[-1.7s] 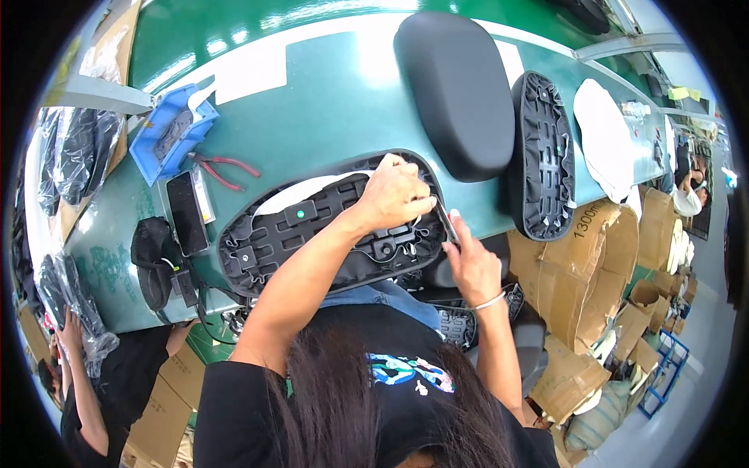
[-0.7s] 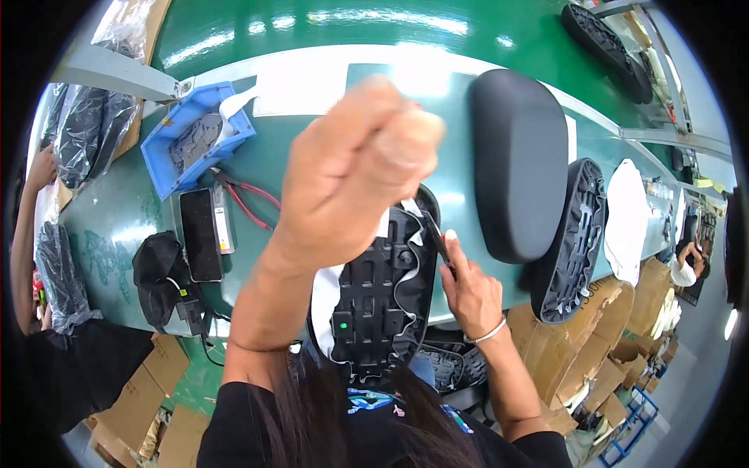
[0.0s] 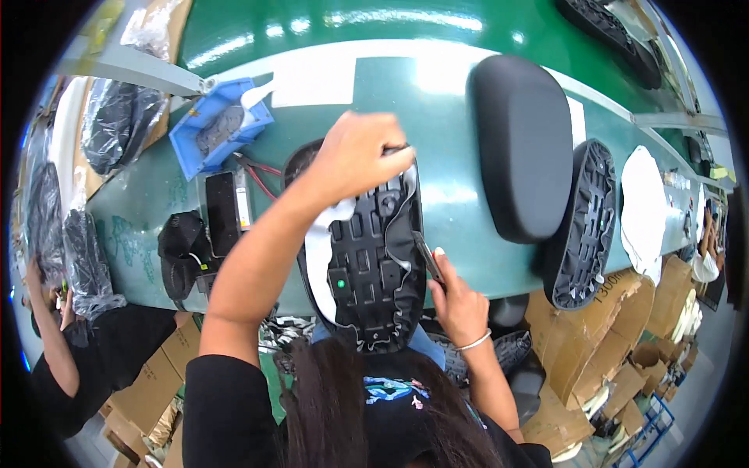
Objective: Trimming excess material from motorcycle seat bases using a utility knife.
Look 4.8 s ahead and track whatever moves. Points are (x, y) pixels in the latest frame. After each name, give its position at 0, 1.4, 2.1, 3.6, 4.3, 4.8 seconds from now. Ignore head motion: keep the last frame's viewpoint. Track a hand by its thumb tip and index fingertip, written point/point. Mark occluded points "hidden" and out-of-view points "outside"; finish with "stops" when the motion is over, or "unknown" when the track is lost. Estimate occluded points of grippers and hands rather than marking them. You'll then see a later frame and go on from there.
red utility knife: (431, 262) (281, 278) (290, 254) (269, 307) (398, 219) (456, 281)
red-handled pliers: (258, 171) (258, 171) (279, 173) (300, 254) (262, 195) (262, 195)
black motorcycle seat: (360, 248) (246, 274) (246, 274) (246, 274) (246, 274) (367, 306)
black and white fabric strip: (334, 213) (364, 187) stops
left hand: (406, 158)/(386, 160) (280, 276)/(291, 258) (293, 254)/(300, 245) (273, 307)/(285, 296) (333, 223)/(298, 189) (311, 285)/(278, 278)
right hand: (432, 285)/(440, 252) (305, 272)/(293, 244) (275, 189)/(283, 164) (286, 253)/(295, 256) (402, 238)/(395, 236) (449, 295)/(457, 279)

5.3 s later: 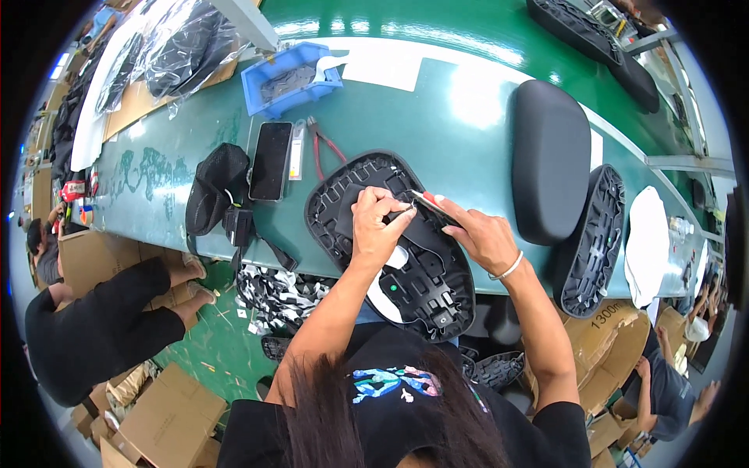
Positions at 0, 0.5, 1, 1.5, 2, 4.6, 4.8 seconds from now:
red utility knife: (437, 211) (476, 279) (470, 324) (485, 297) (506, 264) (557, 64) (577, 67)
black motorcycle seat: (392, 248) (408, 253) (392, 235) (414, 238) (414, 208) outside outside
black motorcycle seat: hidden hidden hidden hidden hidden (457, 84) (464, 98)
black and white fabric strip: (396, 248) (425, 261) (353, 250) (372, 240) (414, 248) hidden hidden
left hand: (411, 216)/(405, 210) (406, 256)/(407, 245) (244, 205)/(236, 191) (478, 279)/(466, 270) (484, 218)/(487, 212) (399, 87)/(387, 86) (440, 128)/(420, 110)
right hand: (452, 234)/(445, 201) (478, 304)/(482, 276) (462, 345)/(479, 325) (481, 315)/(496, 295) (503, 282)/(517, 262) (551, 52)/(551, 52) (578, 49)/(573, 56)

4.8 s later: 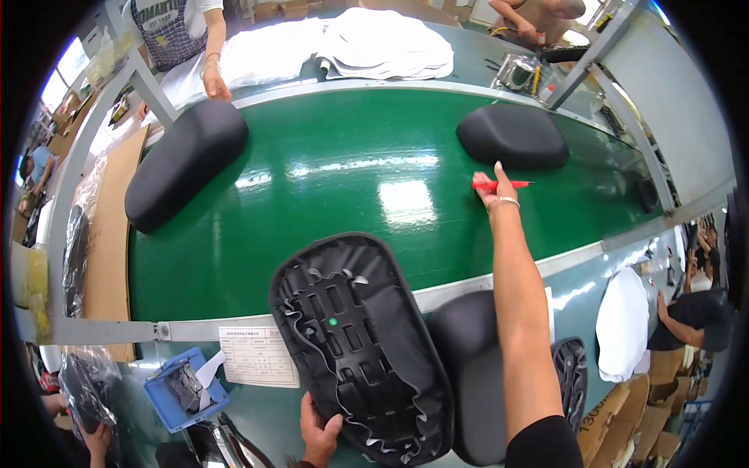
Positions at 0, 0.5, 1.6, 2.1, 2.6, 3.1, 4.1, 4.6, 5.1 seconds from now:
red utility knife: (497, 185) (525, 161) hidden outside outside outside outside outside outside
black motorcycle seat: (569, 377) (569, 377) (569, 377) (569, 377) (503, 464) outside outside outside outside
black motorcycle seat: (360, 349) (369, 353) outside hidden hidden hidden hidden hidden hidden
black motorcycle seat: (513, 137) (525, 133) outside outside outside hidden hidden hidden hidden
black and white fabric strip: hidden hidden hidden hidden hidden hidden outside outside (359, 467)
left hand: (339, 418)/(315, 385) (328, 414)/(317, 394) outside outside outside outside outside outside outside
right hand: (494, 159)/(489, 169) (545, 143)/(533, 143) unknown

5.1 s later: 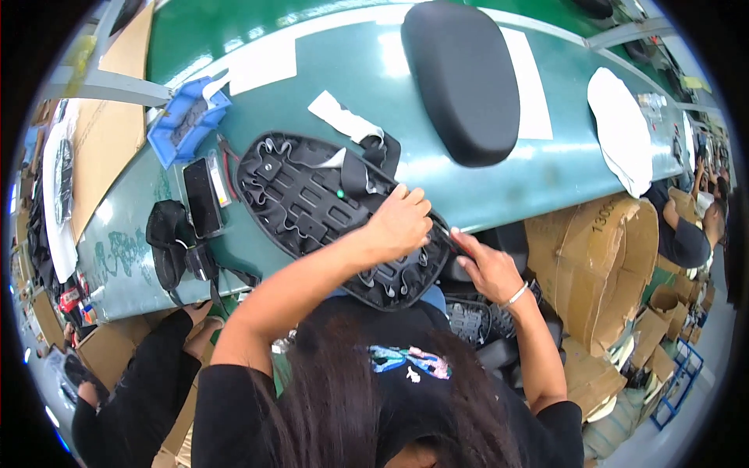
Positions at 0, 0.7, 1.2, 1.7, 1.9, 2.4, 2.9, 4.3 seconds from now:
red utility knife: (452, 240) (450, 190) (442, 235) (417, 128) (421, 147) (408, 256) (392, 150) (462, 254)
black motorcycle seat: (342, 220) (324, 167) (305, 148) (304, 162) (273, 107) (312, 155) (333, 201) (379, 221)
black and white fabric strip: (357, 175) (337, 145) (377, 158) (313, 218) (323, 167) (216, 144) (328, 193) (341, 235)
left hand: (426, 243)/(418, 227) (430, 176)/(427, 162) (406, 116)/(393, 125) (358, 130)/(344, 126) (361, 106)/(345, 111) (166, 116)/(165, 115) (286, 215)/(257, 194) (443, 250)/(426, 249)
right hand: (462, 261)/(457, 229) (454, 210)/(455, 177) (439, 253)/(450, 220) (434, 142)/(408, 117) (438, 170)/(418, 132) (400, 273)/(422, 243) (384, 179)/(391, 129) (465, 279)/(465, 251)

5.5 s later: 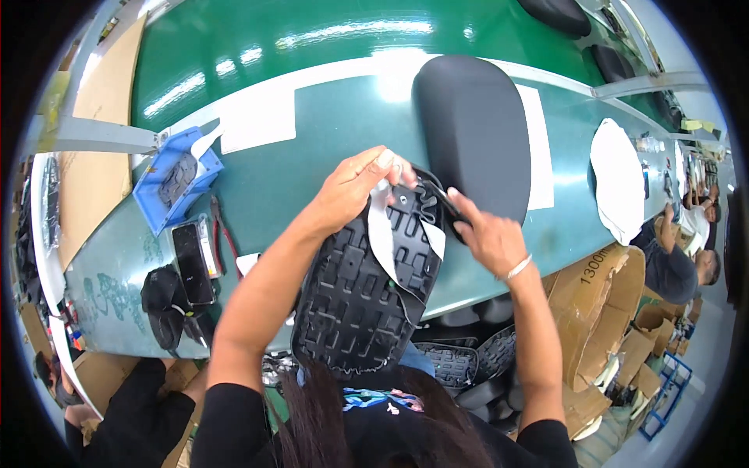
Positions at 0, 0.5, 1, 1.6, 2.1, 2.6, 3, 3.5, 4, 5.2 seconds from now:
red utility knife: (449, 205) (475, 275) (552, 206) (460, 285) (457, 298) (425, 304) (432, 343) (429, 342) (431, 358) (446, 250)
black motorcycle seat: (369, 275) (203, 50) (203, 50) (203, 50) (203, 50) (203, 50) hidden hidden hidden hidden
black motorcycle seat: (473, 138) (473, 138) (473, 138) (414, 228) (362, 301) (356, 303) (350, 306) (350, 313) (356, 303) (379, 242)
black and white fabric strip: (384, 234) (290, 242) (326, 116) hidden hidden hidden hidden hidden hidden hidden
black and white fabric strip: hidden hidden hidden hidden hidden hidden (381, 295) (359, 299) (416, 324) (395, 148)
left hand: (390, 153)/(398, 181) (257, 180)/(249, 151) (331, 213)/(326, 212) (316, 279)/(323, 252) (375, 292)/(358, 279) (388, 283)/(376, 292) (367, 255)/(377, 263) (369, 301)/(353, 289) (422, 309)/(417, 318) (376, 108)/(398, 135)
right hand: (462, 227)/(456, 192) (457, 276)/(469, 264) (543, 193)/(539, 198) (421, 306)/(447, 274) (452, 313)/(458, 292) (429, 323)/(428, 293) (433, 358)/(437, 334) (429, 370)/(435, 345) (427, 378)/(438, 352) (447, 275)/(457, 238)

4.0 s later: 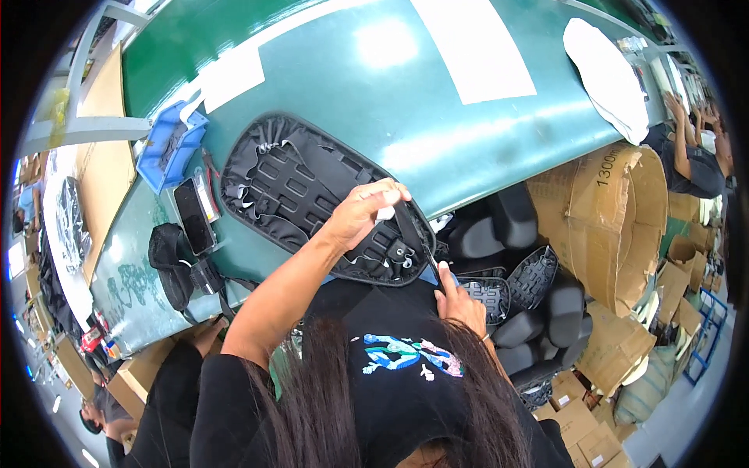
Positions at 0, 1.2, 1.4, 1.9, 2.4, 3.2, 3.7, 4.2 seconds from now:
red utility knife: (437, 269) (416, 140) (423, 135) (417, 262) (381, 124) (466, 219) (465, 229) (444, 167)
black motorcycle seat: (328, 199) (304, 100) (335, 139) (309, 106) (338, 190) (338, 217) (344, 210) (323, 173)
black and white fabric strip: (400, 216) (312, 39) (377, 106) (223, 63) (332, 245) (343, 232) (369, 267) (357, 185)
left hand: (398, 193)/(396, 206) (283, 15)/(310, 29) (366, 98)/(356, 80) (163, 59)/(198, 61) (292, 217)/(278, 216) (337, 233)/(309, 238) (451, 226)/(436, 216) (372, 108)/(365, 108)
right hand: (437, 294)/(443, 261) (424, 164)/(423, 126) (427, 152)/(430, 118) (417, 291)/(430, 256) (371, 155)/(379, 106) (473, 245)/(464, 213) (464, 244)/(473, 213) (455, 190)/(450, 156)

